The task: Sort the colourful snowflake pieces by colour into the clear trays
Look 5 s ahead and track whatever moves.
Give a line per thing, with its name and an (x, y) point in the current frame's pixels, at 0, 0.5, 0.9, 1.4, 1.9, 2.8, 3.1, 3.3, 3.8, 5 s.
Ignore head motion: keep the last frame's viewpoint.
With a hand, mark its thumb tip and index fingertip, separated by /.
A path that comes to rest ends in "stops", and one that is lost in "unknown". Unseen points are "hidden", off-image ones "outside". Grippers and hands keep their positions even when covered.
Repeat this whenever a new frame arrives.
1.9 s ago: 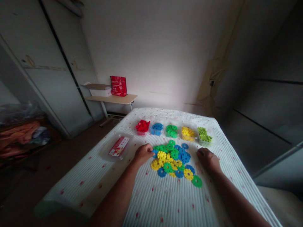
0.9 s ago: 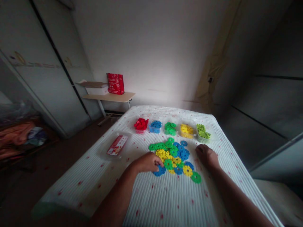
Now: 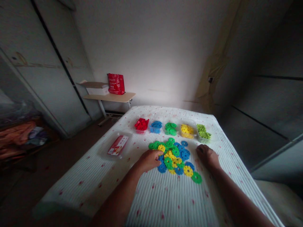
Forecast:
blue snowflake piece: (161, 160) (161, 160) (161, 161) (157, 154) hidden hidden hidden hidden hidden hidden
blue snowflake piece: (162, 168) (162, 168) (162, 168) (162, 168) (161, 169) (156, 127) hidden hidden hidden hidden
left hand: (158, 163)/(163, 155) (159, 162)/(162, 157) (158, 162)/(159, 159) (156, 154)/(156, 150) (158, 169)/(163, 165) (157, 127)/(154, 125) (156, 123)/(155, 121) (154, 136)/(155, 135) (149, 143)/(151, 144) (150, 144)/(151, 144)
right hand: (198, 149)/(198, 151) (198, 149)/(197, 151) (198, 149)/(198, 151) (198, 150)/(198, 151) (198, 149)/(198, 151) (198, 149)/(198, 151) (198, 149)/(198, 151) (199, 149)/(198, 151) (199, 152)/(198, 154) (179, 155)/(176, 147)

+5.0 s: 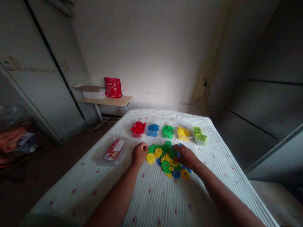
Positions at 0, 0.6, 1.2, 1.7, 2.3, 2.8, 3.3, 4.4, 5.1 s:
yellow snowflake piece: (158, 153) (158, 153) (158, 153) (158, 151) (158, 152) (158, 153) (157, 152) (181, 126) hidden
left hand: (146, 147)/(148, 148) (146, 147)/(148, 148) (146, 147)/(148, 148) (160, 155)/(159, 148) (159, 156)/(158, 150) (158, 156)/(157, 151) (157, 156)/(157, 150) (181, 130)/(179, 122) (145, 147)/(147, 146)
right hand: (175, 158)/(173, 150) (173, 155)/(171, 148) (176, 137)/(175, 135) (187, 150)/(185, 150) (188, 149)/(186, 149) (192, 149)/(190, 150) (192, 150)/(190, 149) (192, 149)/(190, 150) (189, 151)/(187, 150)

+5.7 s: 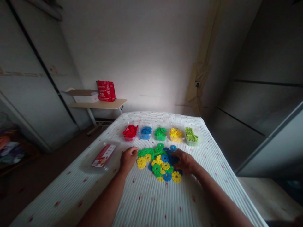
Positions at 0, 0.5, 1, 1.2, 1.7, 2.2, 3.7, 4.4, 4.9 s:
blue snowflake piece: (173, 160) (173, 160) (173, 161) (175, 157) (166, 149) hidden hidden hidden hidden
left hand: (136, 151)/(138, 150) (136, 151)/(139, 150) (136, 151)/(139, 150) (136, 151)/(139, 150) (136, 151)/(139, 150) (136, 151)/(139, 151) (141, 167)/(143, 160) (140, 168)/(144, 163) (145, 163)/(152, 154)
right hand: (176, 166)/(172, 158) (174, 165)/(169, 156) (174, 166)/(171, 158) (178, 163)/(174, 155) (166, 153)/(163, 146) (153, 137)/(152, 136) (185, 153)/(184, 154) stops

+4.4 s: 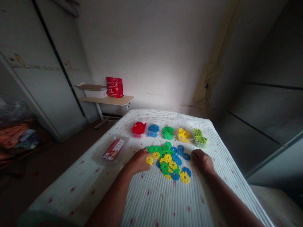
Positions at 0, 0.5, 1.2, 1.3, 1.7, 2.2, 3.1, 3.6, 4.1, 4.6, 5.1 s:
yellow snowflake piece: (150, 161) (155, 161) (154, 161) (155, 160) (156, 156) (156, 157) (184, 132) hidden hidden hidden hidden
blue snowflake piece: (187, 156) (187, 156) (187, 156) (187, 156) (187, 156) (187, 156) (187, 156) (187, 156) (188, 156) (181, 153) (183, 154)
left hand: (148, 164)/(153, 160) (153, 160)/(160, 152) (153, 165)/(157, 161) (153, 164)/(157, 159) (155, 161)/(158, 153) (155, 160)/(157, 155) (186, 134)/(185, 126) (153, 147)/(155, 148) (143, 148)/(145, 148) stops
right hand: (193, 154)/(192, 155) (193, 154)/(191, 155) (193, 154)/(192, 155) (193, 154)/(191, 155) (193, 154)/(191, 155) (193, 154)/(191, 155) (194, 154)/(192, 155) (191, 154)/(190, 153) (187, 158)/(188, 158) (180, 156)/(178, 149) (183, 157)/(182, 153)

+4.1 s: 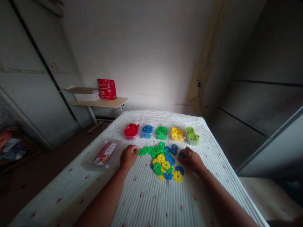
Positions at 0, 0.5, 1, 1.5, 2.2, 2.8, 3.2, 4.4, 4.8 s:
blue snowflake piece: (181, 155) (174, 152) (176, 153) (179, 154) (180, 150) (174, 147) (153, 125) hidden hidden
right hand: (180, 157)/(181, 157) (174, 155)/(172, 148) (176, 157)/(175, 152) (178, 156)/(177, 152) (177, 152)/(178, 149) (172, 148)/(173, 146) (151, 128)/(151, 122) (187, 157)/(184, 158) (169, 158)/(170, 155)

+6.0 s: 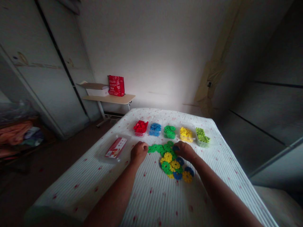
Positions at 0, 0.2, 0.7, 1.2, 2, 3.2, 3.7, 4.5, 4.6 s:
blue snowflake piece: (176, 148) (178, 150) (160, 122) hidden hidden hidden hidden hidden hidden
left hand: (146, 147)/(148, 147) (146, 147)/(148, 148) (146, 147)/(148, 148) (146, 148)/(148, 148) (164, 156)/(168, 154) (162, 156)/(163, 155) (161, 158)/(165, 152) (161, 159)/(163, 157) (161, 158)/(162, 156)
right hand: (178, 152)/(174, 147) (178, 151)/(177, 149) (160, 123)/(160, 117) (187, 147)/(185, 147) (194, 152)/(193, 152) stops

